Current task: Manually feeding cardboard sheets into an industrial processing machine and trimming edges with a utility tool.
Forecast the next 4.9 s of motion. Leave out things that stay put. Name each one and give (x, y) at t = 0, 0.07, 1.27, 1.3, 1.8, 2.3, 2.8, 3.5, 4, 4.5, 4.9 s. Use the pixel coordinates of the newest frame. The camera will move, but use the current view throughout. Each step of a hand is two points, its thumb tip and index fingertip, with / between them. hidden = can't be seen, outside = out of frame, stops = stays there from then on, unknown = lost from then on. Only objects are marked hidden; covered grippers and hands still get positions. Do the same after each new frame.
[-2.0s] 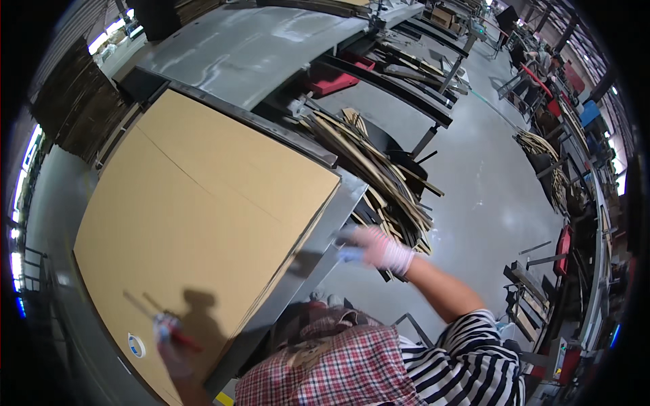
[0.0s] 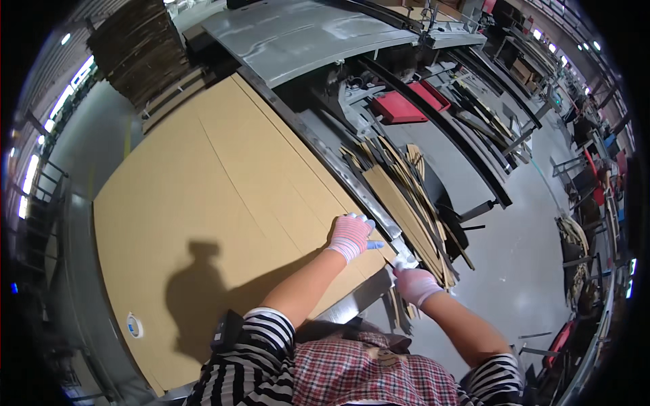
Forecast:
red-handled knife: (395, 269) (404, 272) (379, 263) (376, 266) (377, 254) (409, 292) (288, 294) stops
bundle of cardboard offcut strips: hidden hidden hidden hidden hidden (314, 152) (314, 152) (306, 150) (362, 201) (426, 309) (493, 335)
left hand: (382, 244)/(365, 229) (385, 244)/(367, 229) (368, 242)/(355, 228) (368, 243)/(354, 228) (375, 237)/(357, 221) (371, 238)/(353, 222) (356, 237)/(354, 221) (340, 234)/(343, 220) (341, 230)/(342, 218) (333, 236)/(337, 225) (354, 253)/(357, 242)
right hand: (400, 278)/(401, 274) (410, 284)/(409, 282) (397, 270)/(395, 275) (395, 273)/(393, 277) (392, 268)/(392, 271) (417, 306)/(416, 297) (352, 277)/(348, 256) (355, 220)/(357, 209) (454, 327)/(441, 312) (446, 355)/(453, 341) (478, 339)/(485, 333)

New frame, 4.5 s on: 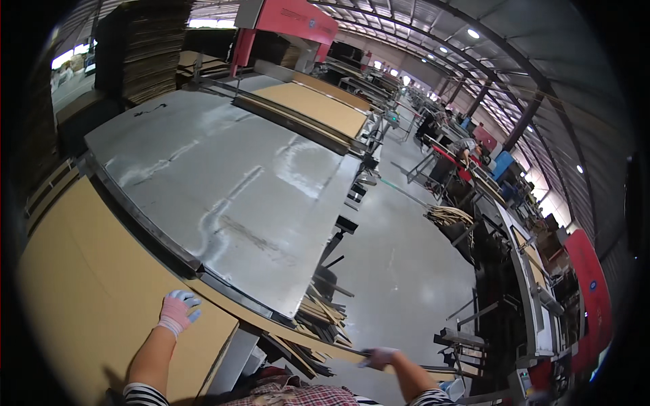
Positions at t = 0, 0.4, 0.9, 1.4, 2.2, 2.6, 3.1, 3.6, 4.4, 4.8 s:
red-handled knife: (190, 368) (190, 368) (190, 368) (190, 368) (195, 386) (206, 356) hidden hidden hidden hidden
bundle of cardboard offcut strips: (315, 343) (391, 333) (254, 267) hidden hidden hidden hidden hidden hidden hidden
left hand: (204, 312)/(204, 303) (227, 321)/(226, 312) (229, 319)/(228, 311) (216, 332)/(209, 320) outside unknown
right hand: (363, 368)/(363, 356) (383, 342)/(389, 335) (264, 277)/(264, 261) (218, 283)/(213, 257) (205, 374)/(182, 362) (227, 353)/(211, 346) unknown

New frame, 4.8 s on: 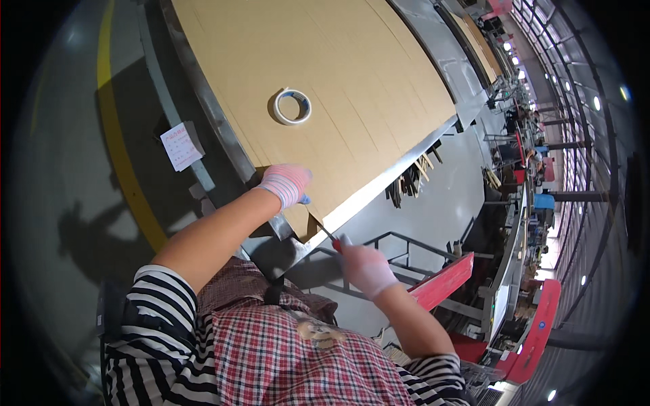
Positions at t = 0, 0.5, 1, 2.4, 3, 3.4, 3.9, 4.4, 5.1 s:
red-handled knife: (333, 240) (328, 240) (330, 237) (340, 269) (353, 259) (338, 243) (363, 303) (352, 256) (363, 289)
left hand: (307, 201)/(297, 183) (301, 202)/(288, 180) (300, 203)/(287, 177) (293, 199)/(282, 174) (299, 203)/(285, 178) (299, 203)/(286, 177) (300, 200)/(287, 175) (297, 200)/(283, 179) (295, 197)/(284, 175)
right hand: (342, 255)/(346, 244) (326, 251)/(327, 244) (326, 247)/(325, 239) (332, 274)/(330, 268) (339, 267)/(345, 261) (330, 251)/(330, 245) (358, 308)/(361, 303) (339, 264)/(342, 256) (354, 296)/(355, 290)

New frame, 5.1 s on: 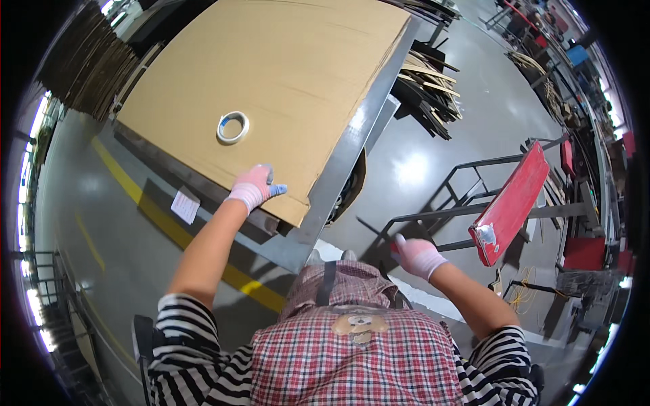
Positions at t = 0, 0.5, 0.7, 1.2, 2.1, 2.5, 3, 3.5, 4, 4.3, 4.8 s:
red-handled knife: (392, 245) (330, 233) (315, 225) (305, 218) (311, 226) (312, 224) (313, 221) (315, 218) (312, 226) (412, 270) (281, 128)
left hand: (282, 191)/(265, 179) (273, 203)/(264, 190) (274, 204)/(266, 191) (275, 206)/(264, 190) (272, 205)/(262, 187) (268, 206)/(259, 189) (271, 204)/(261, 186) (271, 203)/(261, 184) (268, 203)/(258, 186) (275, 203)/(267, 183) (277, 241)/(283, 241)
right hand: (397, 256)/(400, 248) (349, 249)/(348, 236) (332, 239)/(331, 227) (315, 230)/(317, 223) (326, 236)/(326, 230) (321, 241)/(316, 229) (320, 233)/(320, 226) (327, 237)/(327, 229) (327, 235)/(325, 233) (414, 271)/(418, 266) (281, 173)/(270, 154)

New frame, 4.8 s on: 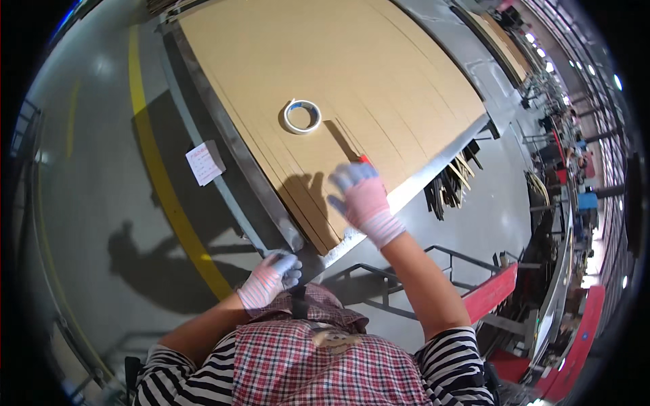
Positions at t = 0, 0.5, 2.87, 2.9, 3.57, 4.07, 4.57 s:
left hand: (297, 258)/(300, 259) (269, 227)/(274, 226) (497, 175)/(492, 172) (499, 175)/(494, 172) (532, 187)/(528, 186) (524, 153)/(519, 152) (537, 147)/(536, 147)
right hand: (336, 198)/(338, 176) (323, 234)/(315, 224) (504, 262)/(501, 270) (503, 263)/(499, 270) (517, 242)/(514, 248) (543, 193)/(542, 195) (547, 187)/(546, 188)

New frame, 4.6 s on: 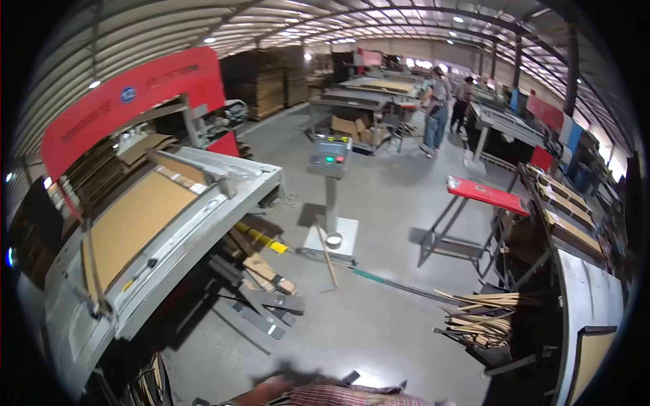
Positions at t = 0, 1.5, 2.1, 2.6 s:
left hand: (290, 389)/(292, 384) (351, 116)/(350, 119) (307, 162)/(307, 165) (267, 120)/(268, 122)
right hand: (431, 402)/(433, 399) (402, 162)/(405, 166) (328, 126)/(329, 128) (318, 128)/(318, 131)

